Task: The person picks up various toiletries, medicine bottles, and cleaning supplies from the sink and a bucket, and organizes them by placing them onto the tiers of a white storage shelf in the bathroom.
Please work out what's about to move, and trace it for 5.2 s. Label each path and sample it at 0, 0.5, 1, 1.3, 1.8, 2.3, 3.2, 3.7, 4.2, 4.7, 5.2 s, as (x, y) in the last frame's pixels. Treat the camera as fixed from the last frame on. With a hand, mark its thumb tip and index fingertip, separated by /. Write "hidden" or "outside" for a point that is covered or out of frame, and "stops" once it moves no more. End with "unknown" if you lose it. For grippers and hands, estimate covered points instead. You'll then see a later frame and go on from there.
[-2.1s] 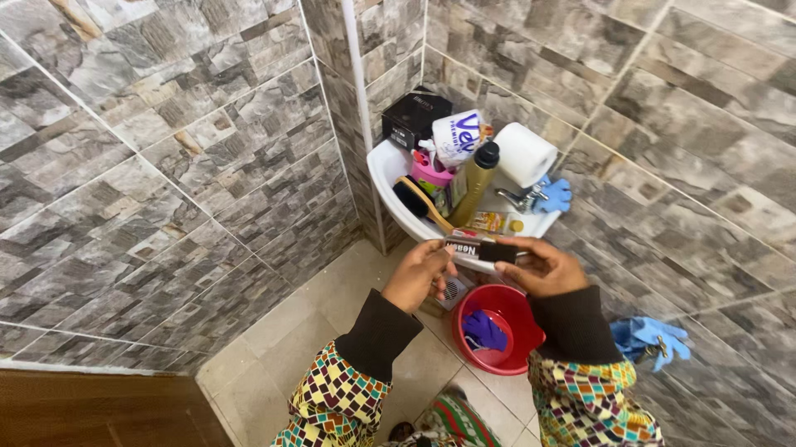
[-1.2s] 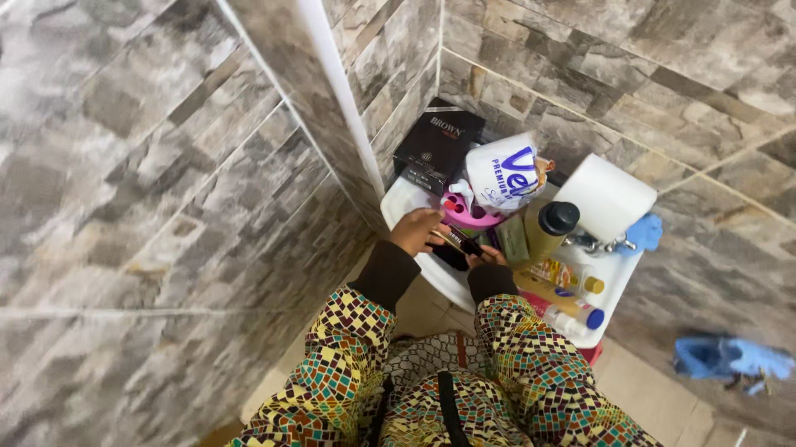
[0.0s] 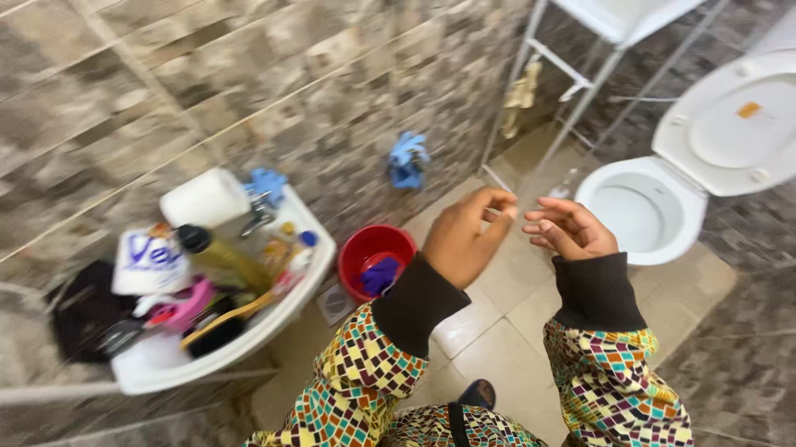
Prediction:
small jar with blue lid: hidden hidden hidden outside outside outside outside outside outside outside (568, 212)
left hand: (515, 213)/(512, 197) (786, 181)/(783, 171) outside outside outside outside outside outside outside outside (594, 235)/(582, 179)
right hand: (545, 224)/(542, 200) (750, 197)/(747, 175) (771, 127)/(773, 111) (792, 50)/(792, 40) outside outside outside outside outside outside (687, 244)/(614, 181)

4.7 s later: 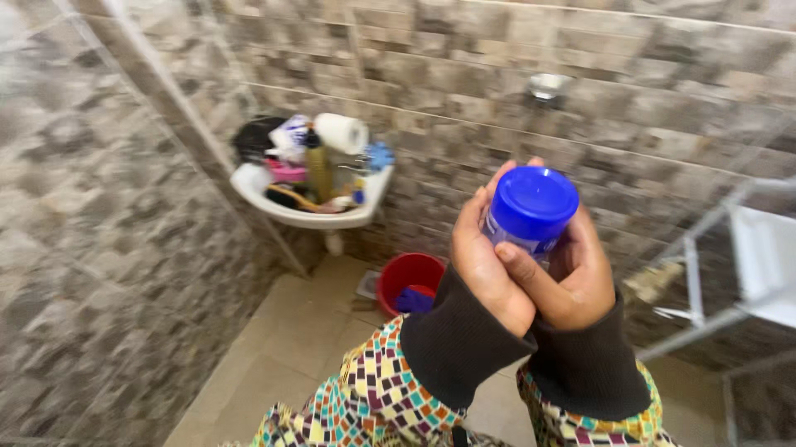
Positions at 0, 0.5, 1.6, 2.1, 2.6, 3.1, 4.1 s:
small jar with blue lid: (530, 214) (303, 276) (292, 167) (263, 182) (269, 204) stops
left hand: (480, 189)/(514, 159) (248, 267)/(276, 237) (244, 173)/(259, 172) (247, 176)/(249, 173) (247, 201)/(261, 204) (261, 185)/(277, 188) (426, 248)/(470, 261)
right hand: (502, 247)/(532, 182) (259, 321)/(279, 251) (274, 173)/(278, 132) (246, 177)/(247, 150) (252, 197)/(256, 176) (275, 194)/(266, 184) (452, 293)/(489, 273)

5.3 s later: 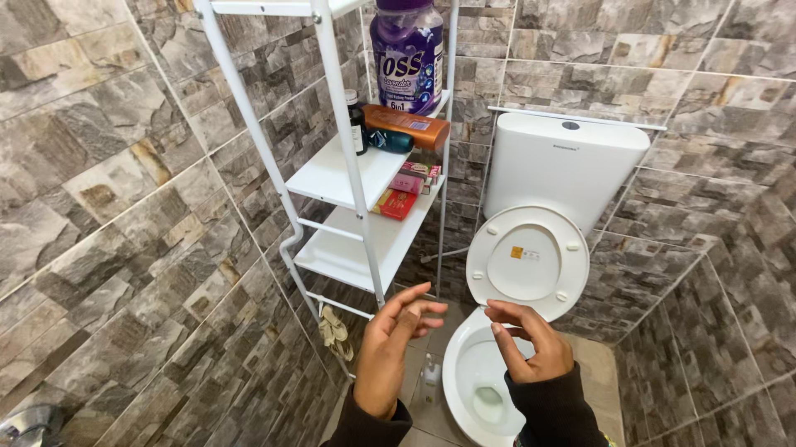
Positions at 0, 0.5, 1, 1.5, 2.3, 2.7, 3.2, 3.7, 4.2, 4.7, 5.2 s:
brown Bestdin medicine bottle: (356, 125) (356, 125) (356, 125) (346, 118) (431, 136) (459, 159) (422, 231) outside hidden hidden hidden
left hand: (411, 307)/(427, 287) (421, 211)/(427, 199) (409, 165)/(397, 151) (387, 145)/(370, 127) (403, 148)/(443, 138) (434, 175)/(470, 165) (399, 265)/(442, 244) outside unknown
right hand: (496, 326)/(495, 303) (472, 220)/(464, 200) (422, 155)/(419, 124) (335, 135)/(358, 75) (451, 126)/(403, 104) (483, 146)/(422, 143) (451, 213)/(374, 204) outside unknown

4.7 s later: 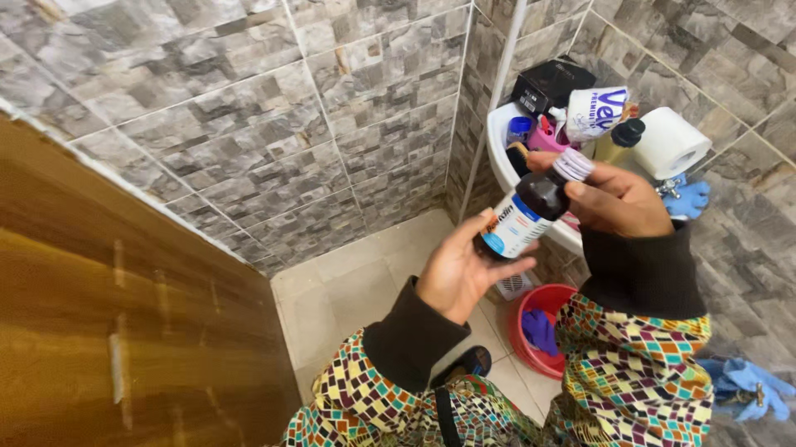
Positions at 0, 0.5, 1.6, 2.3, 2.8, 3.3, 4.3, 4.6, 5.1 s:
brown Bestdin medicine bottle: (531, 209) (563, 109) (608, 195) (579, 199) (570, 191) (612, 216) stops
left hand: (481, 211)/(517, 208) (529, 104)/(550, 107) (564, 190)/(568, 195) (553, 219)/(558, 217) (541, 215)/(547, 212) (708, 205)/(732, 207) outside outside unknown
right hand: (575, 190)/(545, 165) (594, 78)/(599, 54) (612, 184)/(631, 192) (587, 198)/(600, 193) (577, 195)/(592, 180) (672, 251)/(707, 248) outside outside unknown

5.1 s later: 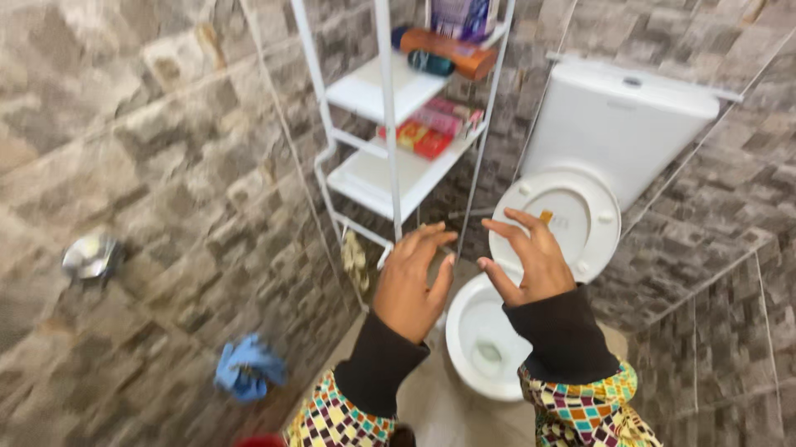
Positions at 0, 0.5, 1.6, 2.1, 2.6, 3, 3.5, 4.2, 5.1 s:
teal roll-on deodorant: (430, 62) (430, 62) (454, 54) (444, 142) (406, 210) (401, 308) (430, 377) (403, 375) outside
left hand: (449, 261)/(449, 237) (454, 130)/(460, 118) (454, 90)/(438, 44) (450, 168)/(432, 165) (434, 242)/(411, 264) (439, 321)/(408, 340) (447, 389)/(411, 371) (421, 357)/(395, 358) outside
right hand: (486, 263)/(491, 222) (474, 158)/(481, 126) (459, 70)/(460, 57) (429, 128)/(429, 144) (418, 195)/(419, 198) (414, 240)/(397, 228) (433, 307)/(418, 326) (378, 309)/(339, 322) outside/(267, 442)

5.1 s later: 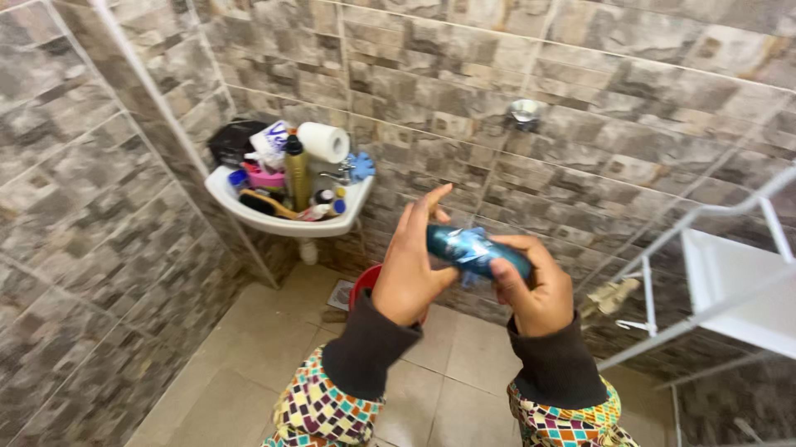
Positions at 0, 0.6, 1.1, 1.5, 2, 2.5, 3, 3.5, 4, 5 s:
teal roll-on deodorant: (478, 252) (293, 281) (270, 238) (274, 183) (294, 173) (268, 158) (233, 139) hidden hidden hidden
left hand: (453, 261)/(452, 197) (303, 247)/(314, 255) (244, 212)/(280, 214) (248, 176)/(263, 182) (271, 154)/(287, 161) (293, 153)/(307, 164) (332, 176)/(349, 188) (416, 207)/(436, 200) (613, 216)/(640, 203) outside
right hand: (490, 267)/(492, 254) (324, 296)/(338, 286) (291, 260)/(292, 242) (281, 183)/(284, 189) (309, 196)/(320, 187) (330, 196)/(339, 187) (361, 214)/(372, 205) (425, 262)/(459, 239) (604, 335)/(672, 322) outside

